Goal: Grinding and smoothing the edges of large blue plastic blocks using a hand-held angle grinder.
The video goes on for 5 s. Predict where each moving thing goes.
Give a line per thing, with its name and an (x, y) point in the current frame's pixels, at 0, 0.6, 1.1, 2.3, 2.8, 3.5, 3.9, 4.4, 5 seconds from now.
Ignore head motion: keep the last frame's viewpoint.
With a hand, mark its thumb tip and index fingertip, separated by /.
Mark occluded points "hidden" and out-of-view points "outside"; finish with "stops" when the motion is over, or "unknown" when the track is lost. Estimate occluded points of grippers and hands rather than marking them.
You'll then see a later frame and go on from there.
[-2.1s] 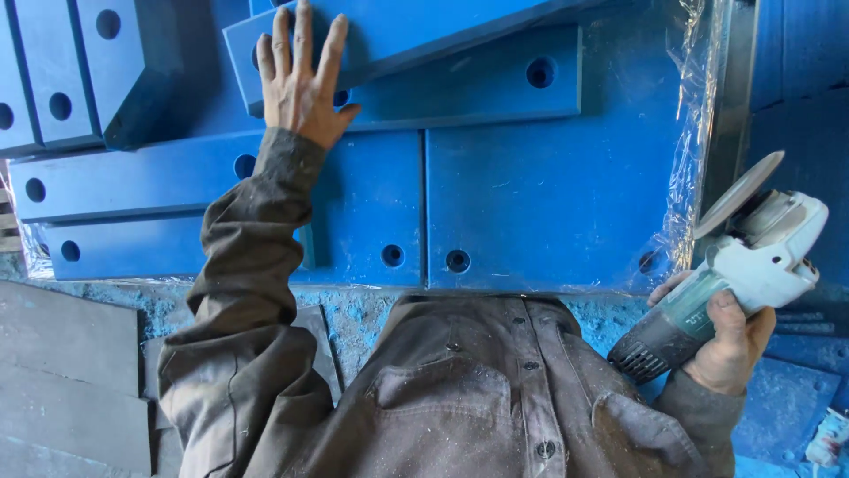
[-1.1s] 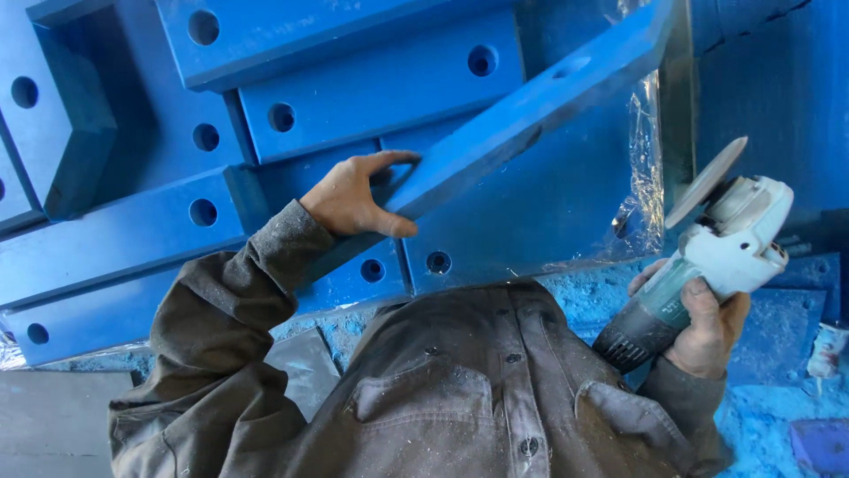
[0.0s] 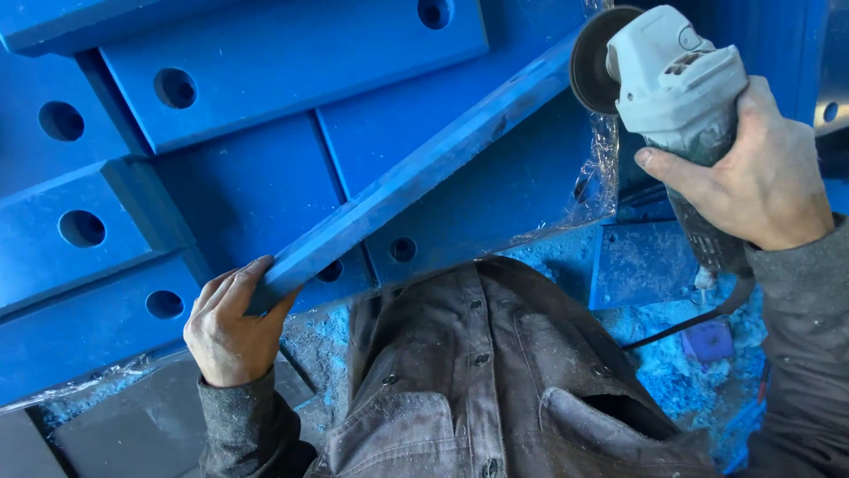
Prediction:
angle grinder: (683, 126) (618, 143) (624, 143) (442, 251) (367, 308) (314, 338) (607, 147) (683, 195) (458, 466)
long blue plastic block with a slanted end: (431, 162) (414, 174) (419, 177) (410, 178) (363, 202) (362, 205) (391, 183) (412, 153) (370, 243)
left hand: (297, 287)/(264, 259) (293, 289)/(267, 256) (290, 291)/(265, 257) (300, 295)/(270, 256) (276, 300)/(252, 268) (277, 306)/(255, 272) (270, 292)/(254, 265) (270, 293)/(252, 270) (234, 339)/(233, 338)
right hand: (654, 171)/(726, 109) (590, 188)/(658, 118) (600, 188)/(669, 126) (443, 300)/(474, 222) (385, 354)/(397, 269) (342, 378)/(338, 298) (574, 197)/(637, 136) (643, 219)/(689, 193) (428, 477)/(456, 468)

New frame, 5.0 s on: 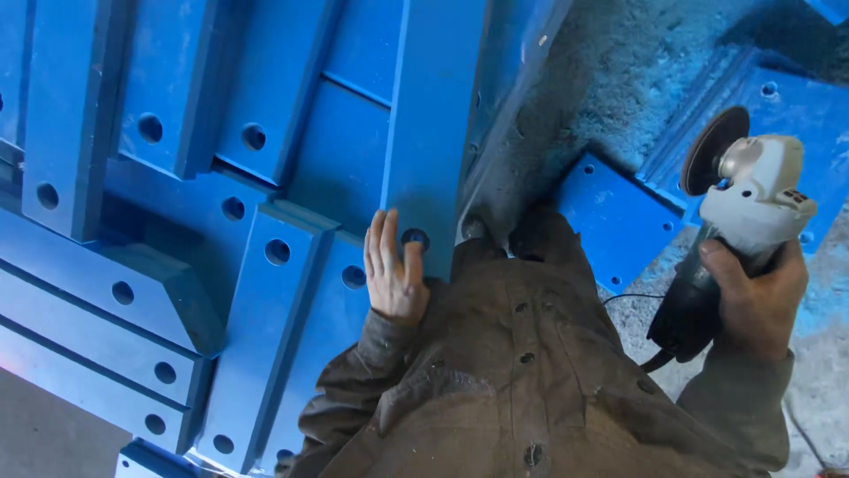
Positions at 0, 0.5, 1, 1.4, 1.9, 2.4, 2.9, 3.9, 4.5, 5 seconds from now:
angle grinder: (736, 226) (727, 301) (678, 336) (631, 307) (545, 300) (549, 291) (505, 281) (492, 306) (492, 283) (514, 268)
long blue plastic block with a slanted end: (435, 100) (474, 98) (490, 104) (554, 77) (537, 75) (457, 46) (416, 32) (400, 36) (411, 28) (429, 27)
left hand: (414, 255)/(411, 253) (441, 251)/(515, 195) (463, 230)/(559, 192) (534, 163)/(586, 67) (583, 101)/(565, 78) (495, 28)/outside outside outside outside outside
right hand: (708, 261)/(739, 232) (707, 318)/(738, 289) (650, 356)/(682, 333) (602, 330)/(620, 300) (532, 333)/(556, 291) (532, 322)/(547, 282) (485, 308)/(512, 277) (484, 322)/(495, 288) (481, 306)/(505, 273) (493, 298)/(518, 262)

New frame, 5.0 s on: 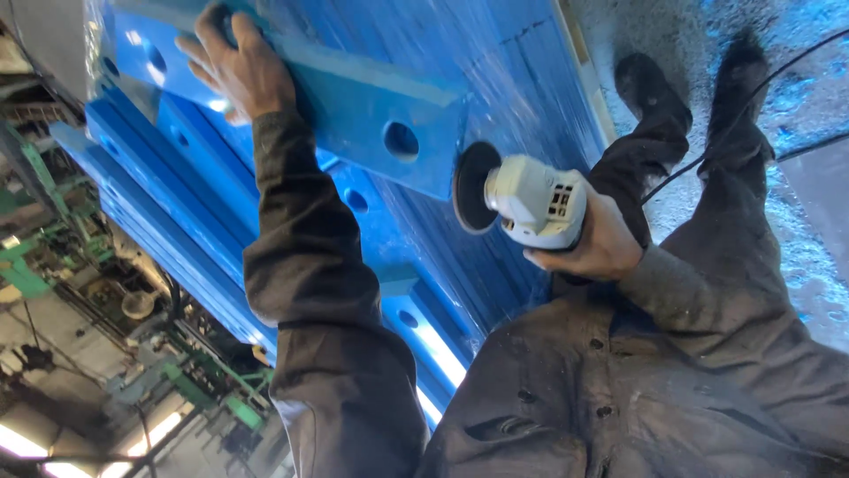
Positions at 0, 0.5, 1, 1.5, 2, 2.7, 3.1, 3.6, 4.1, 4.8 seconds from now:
angle grinder: (533, 202) (527, 181) (531, 191) (543, 180) (527, 212) (527, 220) (541, 160) (549, 202) (535, 225) (529, 201)
right hand: (531, 259)/(537, 189) (527, 252)/(529, 176) (532, 238)/(532, 162) (532, 234)/(532, 167) (527, 248)/(529, 184) (535, 245)/(532, 173) (551, 206)/(525, 184) (545, 265)/(551, 192) (535, 282)/(535, 214) (536, 254)/(530, 188)

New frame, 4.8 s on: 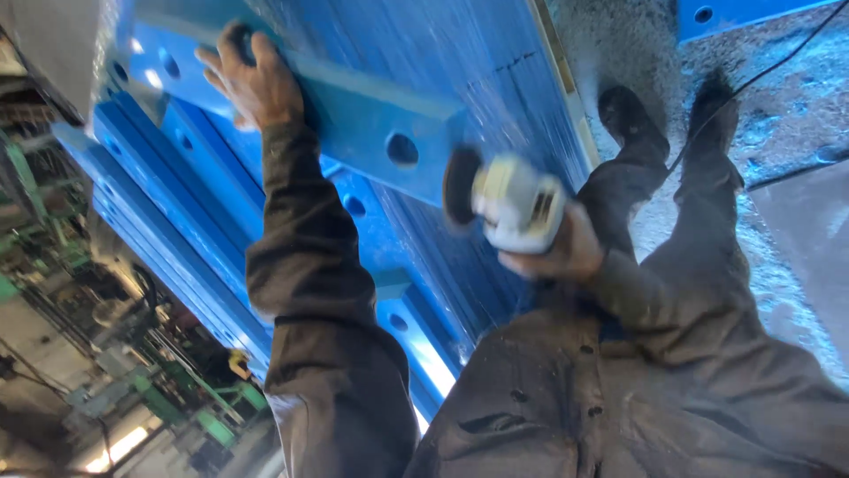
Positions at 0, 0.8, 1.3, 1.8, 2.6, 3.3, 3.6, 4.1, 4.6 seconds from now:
angle grinder: (515, 204) (550, 222) (613, 84) outside outside outside outside outside outside
long blue plastic block with a slanted end: (289, 100) (304, 97) (329, 91) (301, 90) (282, 108) (255, 91) (378, 81) (439, 205) (467, 428)
left hand: (258, 39)/(236, 23) (282, 28)/(245, 25) (285, 53)/(245, 64) (437, 147)/(434, 111) (391, 288)/(359, 274) (267, 103)/(291, 138) (380, 173)/(420, 146) (435, 270)/(465, 231) (449, 438)/(453, 410)
right hand: (520, 254)/(515, 194) (543, 275)/(540, 219) (596, 160)/(611, 127) outside outside outside outside outside outside

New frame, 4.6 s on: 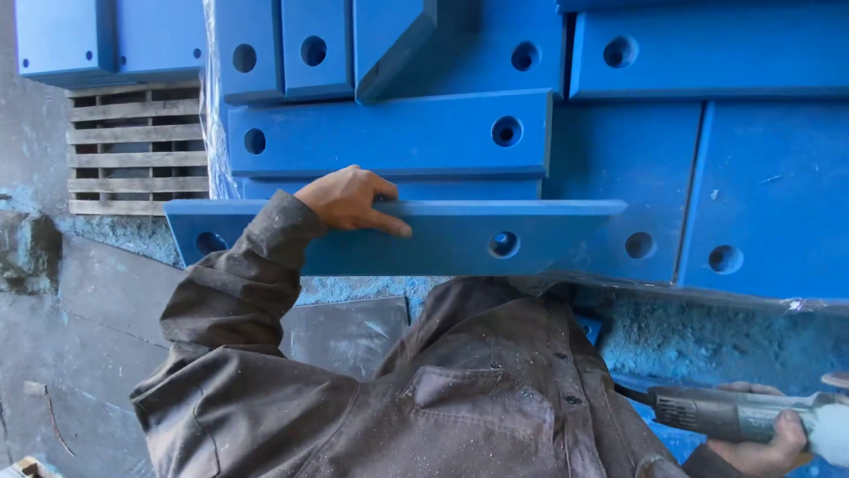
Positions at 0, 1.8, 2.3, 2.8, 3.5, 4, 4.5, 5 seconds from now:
angle grinder: (769, 420) (825, 392) outside outside outside outside outside outside
long blue plastic block with a slanted end: (385, 236) (391, 215) (415, 209) stops
long blue plastic block with two holes: outside outside outside outside outside (842, 26) outside outside
long blue plastic block with two holes: hidden hidden hidden (690, 20) (714, 48) (772, 85) (784, 63) (611, 82)
left hand: (397, 241)/(400, 219) (454, 259)/(430, 190) (651, 128)/(651, 87) outside (572, 29)/(539, 37) (645, 123)/(594, 125) (665, 74)/(608, 65) (645, 161)/(617, 133)
right hand: (788, 421)/(766, 401) outside/(825, 370) outside outside outside outside outside outside

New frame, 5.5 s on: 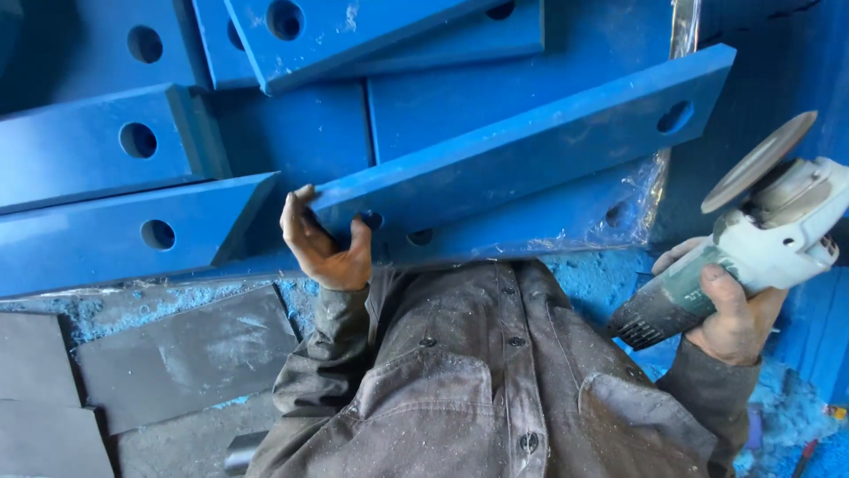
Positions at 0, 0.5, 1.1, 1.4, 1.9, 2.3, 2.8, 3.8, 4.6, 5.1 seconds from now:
angle grinder: (730, 259) (719, 272) (494, 266) (391, 254) (649, 240) outside (781, 283) (764, 313) (794, 314) (776, 319)
long blue plastic block with two holes: (524, 157) (523, 187) (487, 189) (463, 187) (508, 188) (532, 193) (590, 155) (620, 31) (429, 8) (462, 74)
left hand: (350, 219)/(285, 197) (354, 212)/(287, 190) (352, 213)/(330, 194) (357, 217)/(332, 192) (355, 213)/(331, 200) (350, 220)/(319, 195) (586, 181)/(578, 126) outside outside (280, 62)/(342, 19)
right hand: (707, 278)/(741, 227) (688, 288)/(729, 241) (479, 320)/(534, 255) (397, 313)/(442, 242) (607, 286)/(685, 229) (803, 263)/outside (757, 292)/(790, 273) (756, 312)/(766, 296) (771, 318)/(819, 281) (765, 334)/(763, 317)

